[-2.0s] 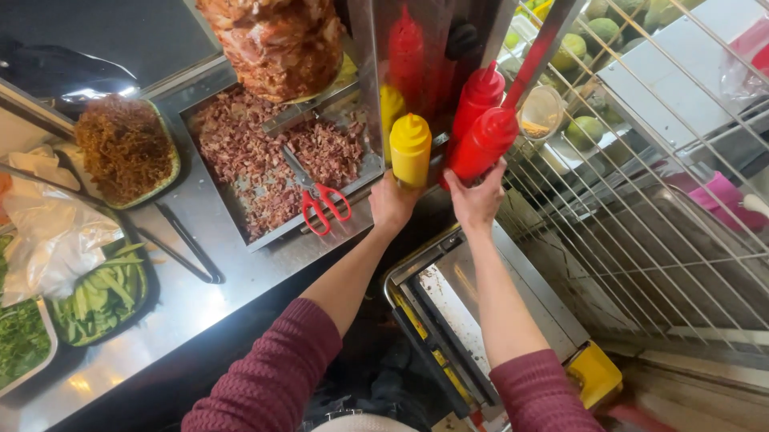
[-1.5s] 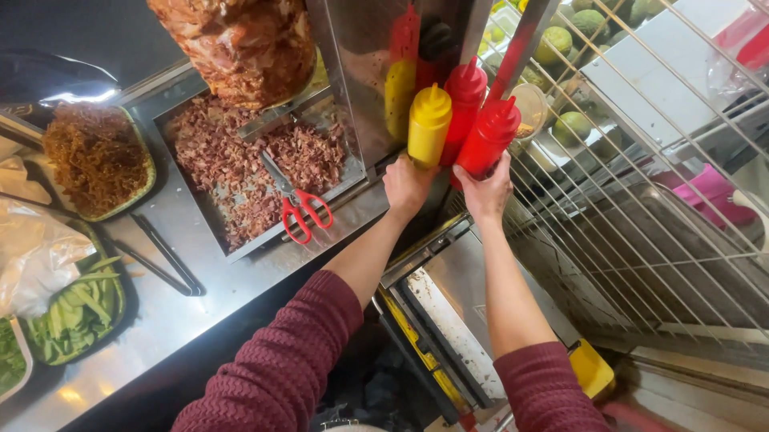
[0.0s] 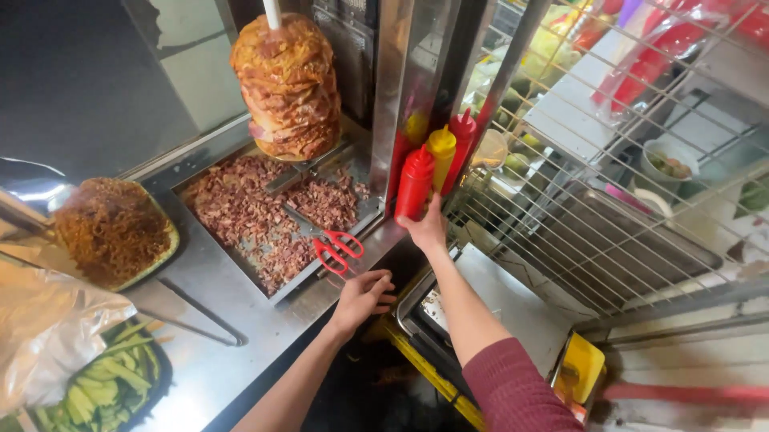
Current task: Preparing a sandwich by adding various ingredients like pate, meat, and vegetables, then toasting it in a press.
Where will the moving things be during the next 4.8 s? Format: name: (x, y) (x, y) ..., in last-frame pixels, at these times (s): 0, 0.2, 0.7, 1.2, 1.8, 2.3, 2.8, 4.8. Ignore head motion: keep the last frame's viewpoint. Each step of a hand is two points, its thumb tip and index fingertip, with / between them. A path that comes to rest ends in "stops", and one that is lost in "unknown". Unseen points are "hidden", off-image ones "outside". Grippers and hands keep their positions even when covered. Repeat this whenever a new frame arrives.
steel sandwich press with hinged lid: (505, 310) (505, 310) (505, 310) (485, 319) (485, 323) (477, 307) (480, 324) hidden
wooden-handled basting brush: hidden hidden (597, 394) (589, 381) (614, 372) (606, 370) (598, 369) (488, 319)
left hand: (389, 274)/(389, 272) (409, 265)/(421, 271) (552, 379)/(564, 387) (424, 377)/(419, 363) (427, 372)/(424, 368) (426, 363)/(428, 348) (426, 373)/(422, 369) unknown
right hand: (400, 214)/(434, 191) (421, 261)/(414, 250) (553, 369)/(544, 356) (556, 389)/(573, 394) (600, 373)/(601, 375) (420, 269)/(422, 265) (585, 372)/(586, 371) (486, 341)/(483, 340)

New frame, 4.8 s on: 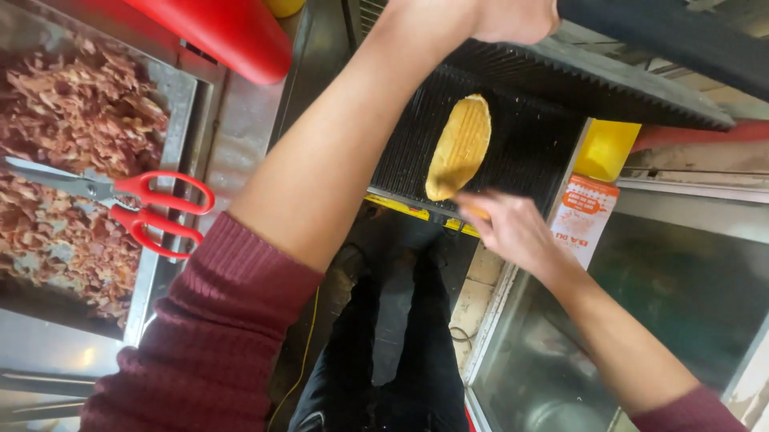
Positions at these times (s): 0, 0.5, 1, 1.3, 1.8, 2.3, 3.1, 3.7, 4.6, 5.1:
steel sandwich press with hinged lid: hidden hidden (589, 56) (539, 88) (468, 125) (417, 73) (417, 73) (484, 115) (491, 126) (497, 136)
wooden-handled basting brush: (463, 202) (464, 204) (495, 166) (577, 185) (600, 172) hidden hidden hidden hidden hidden
metal tongs: (42, 394) (42, 394) (42, 394) (42, 394) (42, 394) (42, 394) (71, 352) (454, 360) (479, 295) (341, 315)
right hand: (469, 201)/(465, 195) (467, 219)/(459, 206) (500, 176)/(497, 167) (589, 195)/(597, 189) (607, 176)/(610, 171) (445, 120)/(436, 100) (141, 332)/(153, 294) (463, 371)/(471, 343) (478, 306)/(490, 288) unknown

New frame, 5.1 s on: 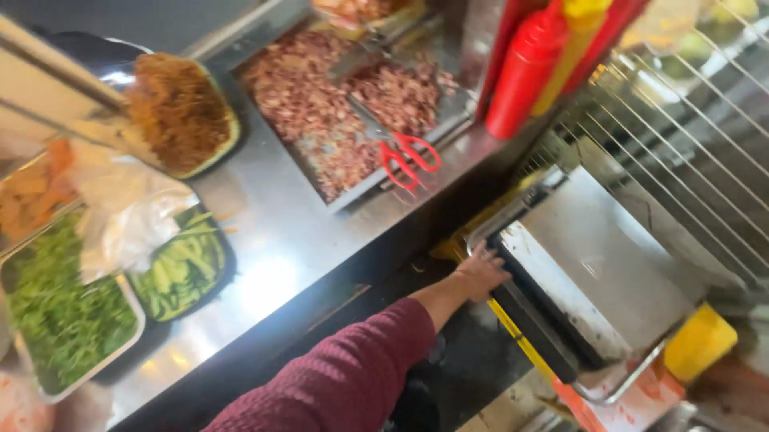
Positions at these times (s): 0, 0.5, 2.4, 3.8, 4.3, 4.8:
steel sandwich press with hinged lid: (595, 270) (580, 257) stops
metal tongs: (443, 280) (353, 182) (333, 158) stops
clear plastic bag: hidden hidden hidden (231, 238) (223, 247) (199, 240)
left hand: (493, 301)/(507, 278) (345, 252)/(349, 265) (502, 210)/(506, 209) (71, 301)/(107, 280) (106, 237)/(133, 229) (94, 250)/(106, 269)

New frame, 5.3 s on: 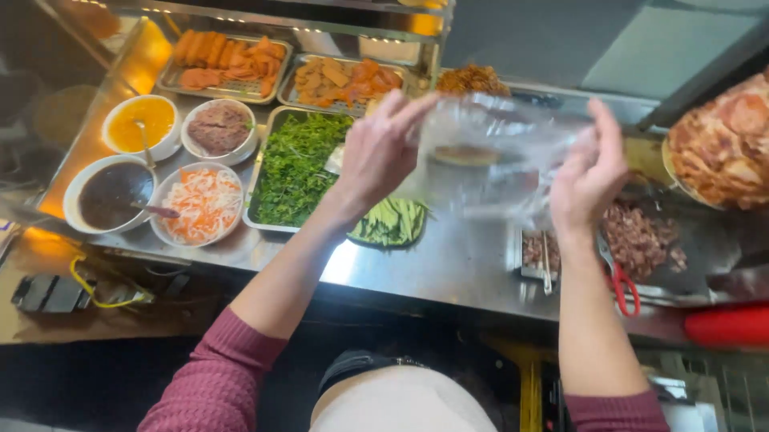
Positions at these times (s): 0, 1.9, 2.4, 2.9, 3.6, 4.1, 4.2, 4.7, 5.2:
metal tongs: (544, 258) (544, 258) (544, 258) (544, 258) (544, 258) (544, 258) (544, 258) (544, 258) (546, 231)
clear plastic bag: (499, 156) (461, 187) stops
white and orange paper sandwich bag: hidden outside outside outside outside outside outside (507, 401) (461, 327)
left hand: (405, 126)/(432, 106) outside outside outside outside outside outside (511, 348)/(511, 353) (442, 302)/(435, 296)

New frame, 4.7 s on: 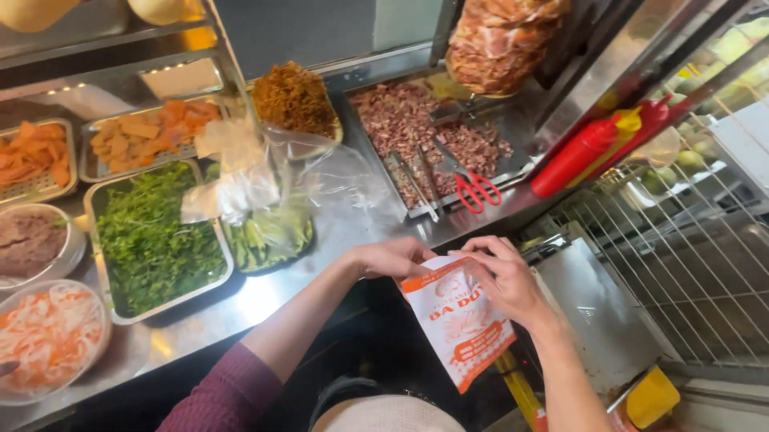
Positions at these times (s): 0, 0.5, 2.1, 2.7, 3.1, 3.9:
steel sandwich press with hinged lid: (586, 314) (586, 314) (581, 310) (579, 311) (574, 311) (659, 313)
metal tongs: (418, 182) (420, 180) hidden hidden (509, 382) (540, 338)
white and orange paper sandwich bag: (457, 318) (398, 290) (481, 317) (485, 319) (471, 315) (618, 285)
left hand: (440, 279)/(442, 284) (373, 280)/(365, 280) (501, 329)/(480, 310) (472, 318)/(483, 310) (480, 314)/(482, 311) (610, 264)/(604, 243)
right hand: (466, 262)/(457, 258) (418, 199)/(436, 191) unknown

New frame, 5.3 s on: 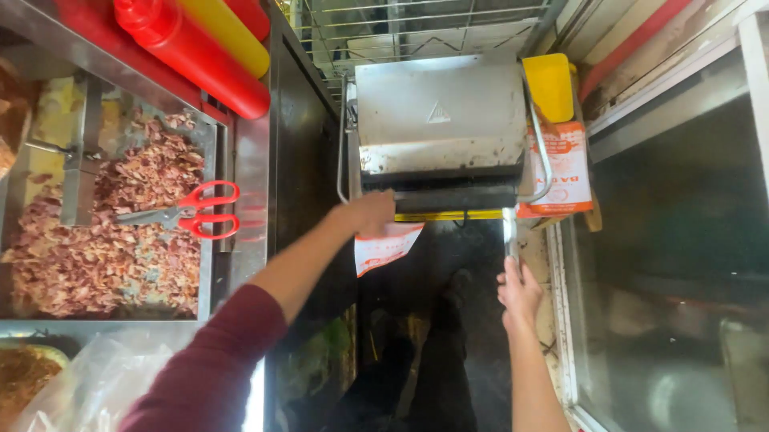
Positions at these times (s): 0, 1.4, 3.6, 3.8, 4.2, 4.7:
steel sandwich press with hinged lid: (439, 118) (334, 156) hidden hidden hidden hidden
metal tongs: (511, 240) (134, 280) (142, 313) (142, 313) hidden hidden
white and orange paper sandwich bag: (386, 246) (359, 299) (187, 387) (197, 335) outside hidden
left hand: (385, 232)/(378, 224) (354, 321)/(346, 310) (224, 375)/(222, 379) (273, 331)/(228, 321) outside outside
right hand: (505, 257)/(514, 257) (196, 255)/(177, 232) unknown

